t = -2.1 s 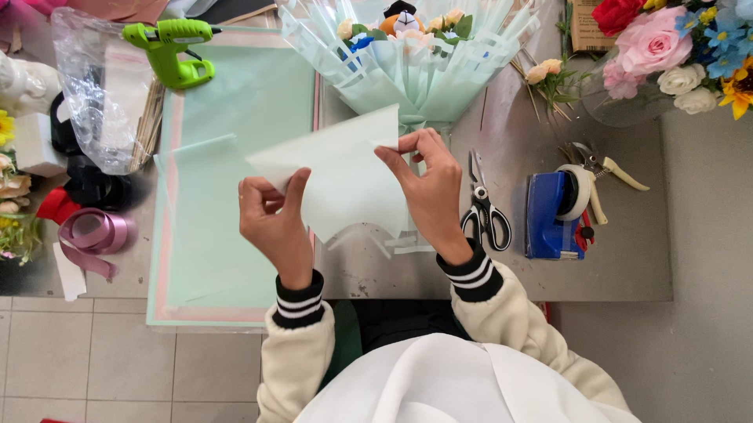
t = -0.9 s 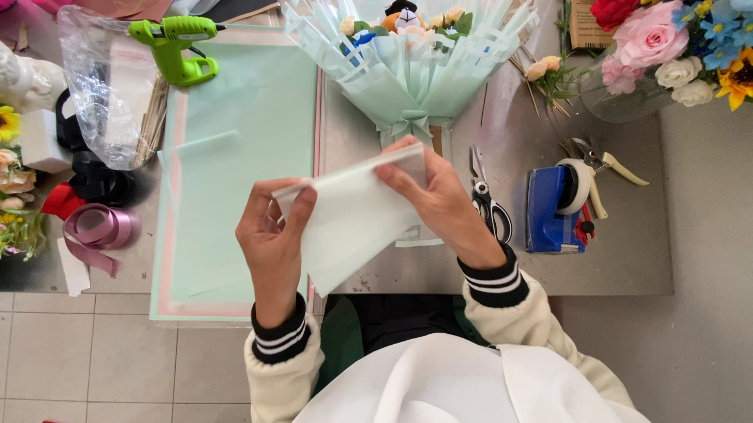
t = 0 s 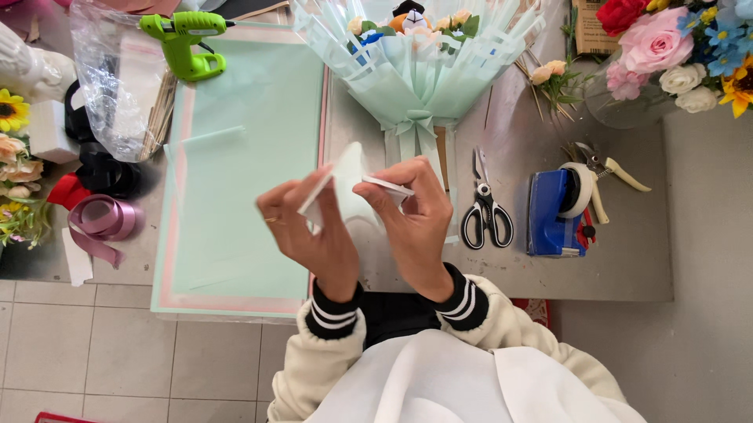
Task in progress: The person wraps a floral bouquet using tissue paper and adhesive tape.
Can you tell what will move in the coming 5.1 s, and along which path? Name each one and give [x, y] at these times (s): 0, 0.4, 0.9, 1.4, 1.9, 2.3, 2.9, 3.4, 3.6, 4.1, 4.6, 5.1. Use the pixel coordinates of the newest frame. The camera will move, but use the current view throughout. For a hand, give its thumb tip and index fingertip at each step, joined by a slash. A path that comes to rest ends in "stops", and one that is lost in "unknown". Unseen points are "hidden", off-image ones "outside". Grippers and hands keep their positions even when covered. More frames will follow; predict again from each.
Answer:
small mint-green wrapping paper sheet: [353, 194] [357, 188] [367, 159] [361, 161] [354, 167] [350, 186] [363, 204] [367, 205] [376, 216] [365, 208] [368, 204] [360, 230]
left hand: [329, 176]/[321, 170] [345, 182]/[313, 182] [350, 177]/[320, 188] [353, 184]/[337, 184] [360, 191]/[342, 189] [364, 201]/[346, 203] [374, 211]/[357, 216] [376, 228]/[356, 214] [388, 227]/[376, 225] [382, 226]/[354, 224] [375, 218]/[349, 233] [368, 225]/[344, 240]
right hand: [357, 184]/[374, 182] [366, 178]/[385, 176] [380, 145]/[403, 145] [362, 171]/[381, 165] [375, 187]/[374, 173] [380, 196]/[379, 190] [390, 201]/[380, 206] [408, 218]/[393, 219] [414, 221]/[400, 218] [403, 233]/[401, 220] [396, 222]/[391, 203] [383, 235]/[384, 229]

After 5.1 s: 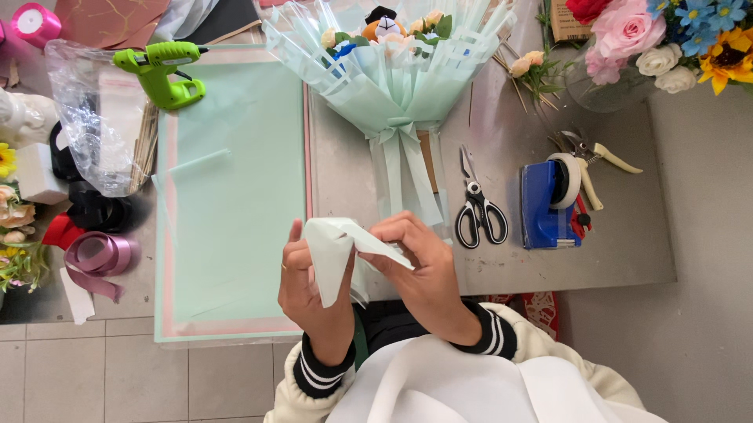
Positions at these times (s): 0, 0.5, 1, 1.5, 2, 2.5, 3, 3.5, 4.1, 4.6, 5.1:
small mint-green wrapping paper sheet: [342, 249] [351, 254] [379, 237] [397, 236] [387, 242] [386, 227] [385, 231] [388, 239] [372, 241] [384, 238] [320, 220]
left hand: [352, 242]/[328, 260] [359, 252]/[311, 215] [369, 227]/[317, 179] [388, 234]/[353, 194] [389, 236]/[349, 184] [377, 206]/[341, 165] [380, 203]/[334, 159] [379, 214]/[342, 160] [372, 214]/[340, 169] [377, 230]/[365, 229] [279, 192]/[270, 182]
right hand: [364, 253]/[366, 246] [373, 249]/[368, 242] [411, 258]/[408, 186] [430, 204]/[447, 176] [399, 208]/[416, 186] [399, 209]/[402, 199] [398, 204]/[394, 208] [385, 208]/[410, 179] [412, 199]/[408, 224] [378, 237]/[393, 196] [422, 253]/[430, 215]

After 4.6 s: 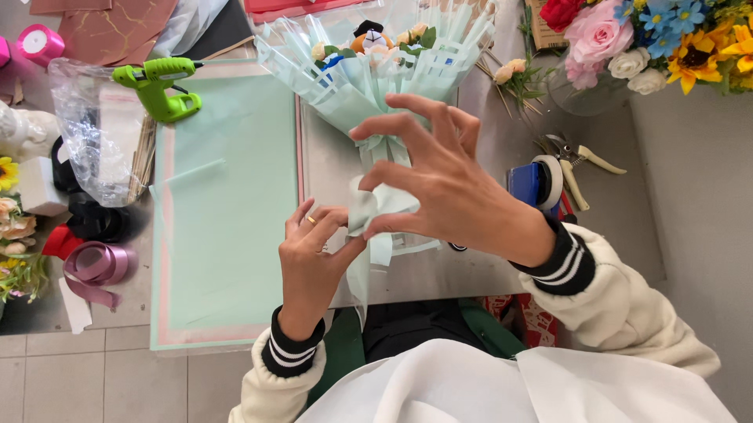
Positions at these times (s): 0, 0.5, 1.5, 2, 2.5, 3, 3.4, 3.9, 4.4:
small mint-green wrapping paper sheet: [367, 235] [310, 222] [321, 209] [326, 212] [334, 211] [367, 223] [362, 231] [372, 231] [376, 227]
left hand: [363, 229]/[351, 227] [270, 196]/[262, 187] [281, 177]/[278, 173] [281, 182]/[280, 180] [295, 184]/[296, 182] [351, 201]/[341, 192] [353, 208]/[343, 196] [355, 214]/[343, 208] [367, 202]/[351, 187]
right hand: [360, 233]/[372, 192] [408, 252]/[416, 215] [426, 244]/[442, 220] [439, 224]/[441, 217] [411, 259]/[405, 264] [362, 216]/[378, 188] [361, 204]/[357, 204] [371, 193]/[365, 201] [374, 192]/[378, 206]

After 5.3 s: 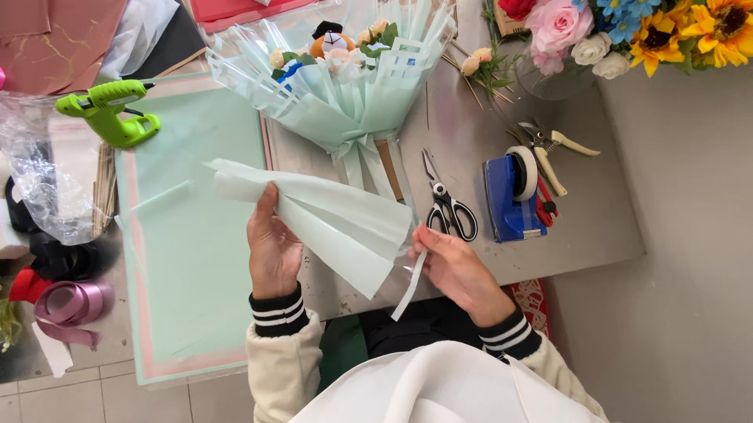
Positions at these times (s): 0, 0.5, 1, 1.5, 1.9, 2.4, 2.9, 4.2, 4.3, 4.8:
small mint-green wrapping paper sheet: [327, 220] [378, 241] [399, 247] [404, 225] [396, 204] [404, 206] [427, 230] [405, 246] [405, 244] [405, 236]
left hand: [272, 184]/[275, 178] [378, 213]/[345, 172] [394, 222]/[379, 191] [401, 186]/[386, 164] [391, 164]/[379, 147] [404, 159]/[391, 137] [423, 174]/[413, 149] [404, 205]/[393, 153] [403, 203]/[390, 150] [401, 202]/[382, 155]
right hand: [423, 226]/[415, 236] [385, 223]/[384, 187] [400, 208]/[395, 195] [532, 231]/[533, 224] [541, 236]/[543, 245] [534, 260]/[536, 263] [447, 195]/[442, 172] [410, 211]/[415, 199] [408, 208]/[413, 200] [406, 197]/[421, 187]

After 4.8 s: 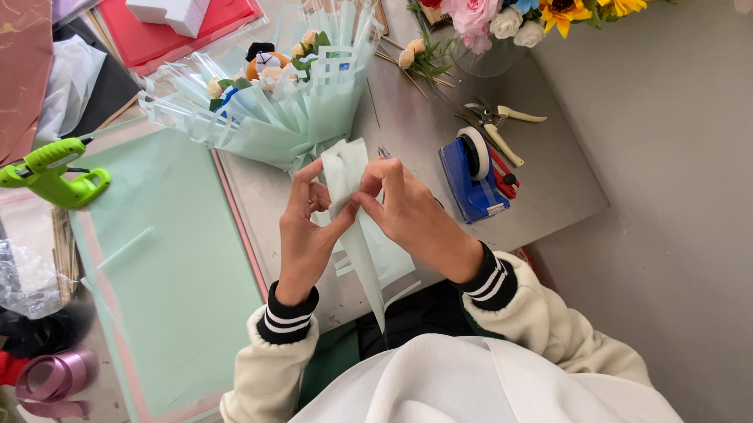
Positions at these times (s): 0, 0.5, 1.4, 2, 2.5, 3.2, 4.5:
small mint-green wrapping paper sheet: [365, 235] [403, 234] [363, 220] [355, 204] [355, 197] [360, 193] [361, 193]
left hand: [355, 203]/[326, 161] [397, 206]/[373, 168] [334, 181]/[325, 181] [336, 168]/[334, 158] [338, 163]/[331, 160] [338, 160]/[332, 148] [338, 146]/[329, 150]
right hand: [359, 197]/[368, 184] [388, 193]/[399, 199] [339, 178]/[349, 172] [334, 149]/[340, 143] [335, 141]/[346, 138] [338, 138]/[348, 136] [352, 263]/[370, 236]

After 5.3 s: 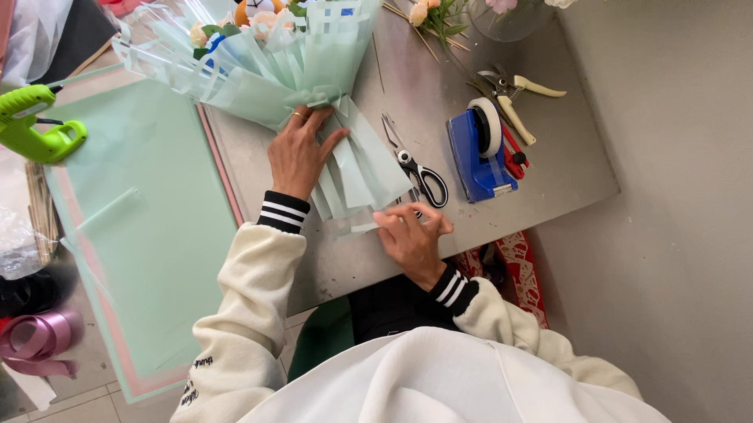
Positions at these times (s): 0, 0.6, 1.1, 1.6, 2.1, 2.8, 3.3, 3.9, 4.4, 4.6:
small mint-green wrapping paper sheet: [368, 165] [368, 162] [365, 166] [361, 165] [359, 169] stops
left hand: [348, 130]/[328, 115] [348, 132]/[330, 113] [345, 142]/[331, 113] [343, 142]/[327, 114] [340, 140]/[329, 114] [331, 133]/[320, 112] stops
right hand: [380, 218]/[382, 224] [382, 243]/[385, 232] [357, 226]/[362, 240] [371, 220]/[378, 217] [385, 226]/[386, 214] [337, 99]/[348, 99] [368, 200]/[370, 183] [369, 242]/[364, 238] [498, 180]/[499, 176] [501, 178]/[499, 179]

